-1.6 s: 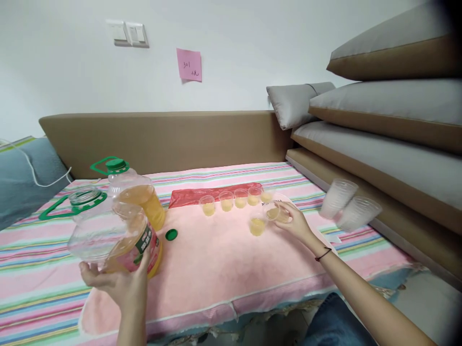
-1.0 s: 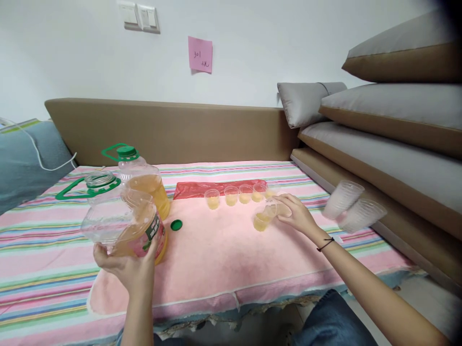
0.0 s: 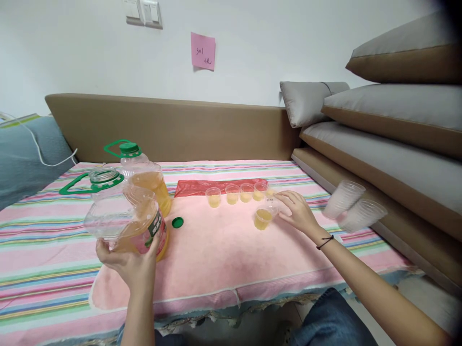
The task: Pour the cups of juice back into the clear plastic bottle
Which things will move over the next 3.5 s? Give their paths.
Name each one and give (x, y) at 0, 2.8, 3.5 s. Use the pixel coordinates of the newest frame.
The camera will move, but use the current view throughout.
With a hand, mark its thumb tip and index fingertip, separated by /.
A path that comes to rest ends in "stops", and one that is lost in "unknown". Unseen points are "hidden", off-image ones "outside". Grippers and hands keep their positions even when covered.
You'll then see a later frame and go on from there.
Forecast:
clear plastic cup: (272, 191) (274, 189) (286, 206)
left hand: (162, 236)/(102, 239) (166, 230)/(109, 229) (162, 236)/(103, 239)
right hand: (280, 210)/(272, 197) (269, 190)/(274, 183) (277, 210)/(279, 195)

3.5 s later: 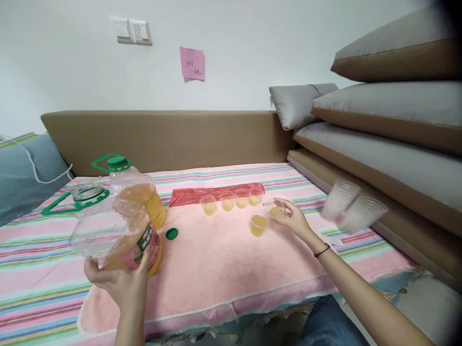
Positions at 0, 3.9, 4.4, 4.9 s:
clear plastic cup: (279, 212) (366, 203) (367, 205) hidden
right hand: (272, 216)/(273, 200) (368, 198)/(379, 189) (375, 194)/(386, 187) (255, 231)/(262, 213)

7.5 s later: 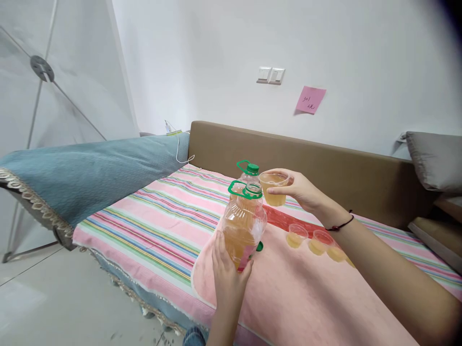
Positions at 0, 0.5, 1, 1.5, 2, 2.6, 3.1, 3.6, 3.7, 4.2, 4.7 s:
clear plastic cup: (274, 188) (275, 187) (277, 184) (277, 181) (276, 178) (276, 177) (274, 175) (272, 173) (272, 173) (270, 171) (268, 171)
right hand: (265, 191)/(263, 175) (265, 191)/(263, 175) (267, 190)/(264, 174) (267, 190)/(264, 172) (267, 189)/(262, 171) (265, 189)/(262, 169) (265, 189)/(260, 168) (265, 187)/(257, 167) (265, 186)/(257, 167) (262, 186)/(254, 166) (257, 185)/(250, 169)

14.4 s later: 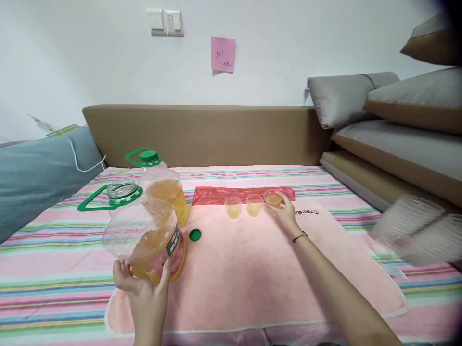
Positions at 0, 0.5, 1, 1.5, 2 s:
right hand: (267, 204)/(275, 192) (266, 200)/(269, 188) (268, 199)/(267, 186) stops

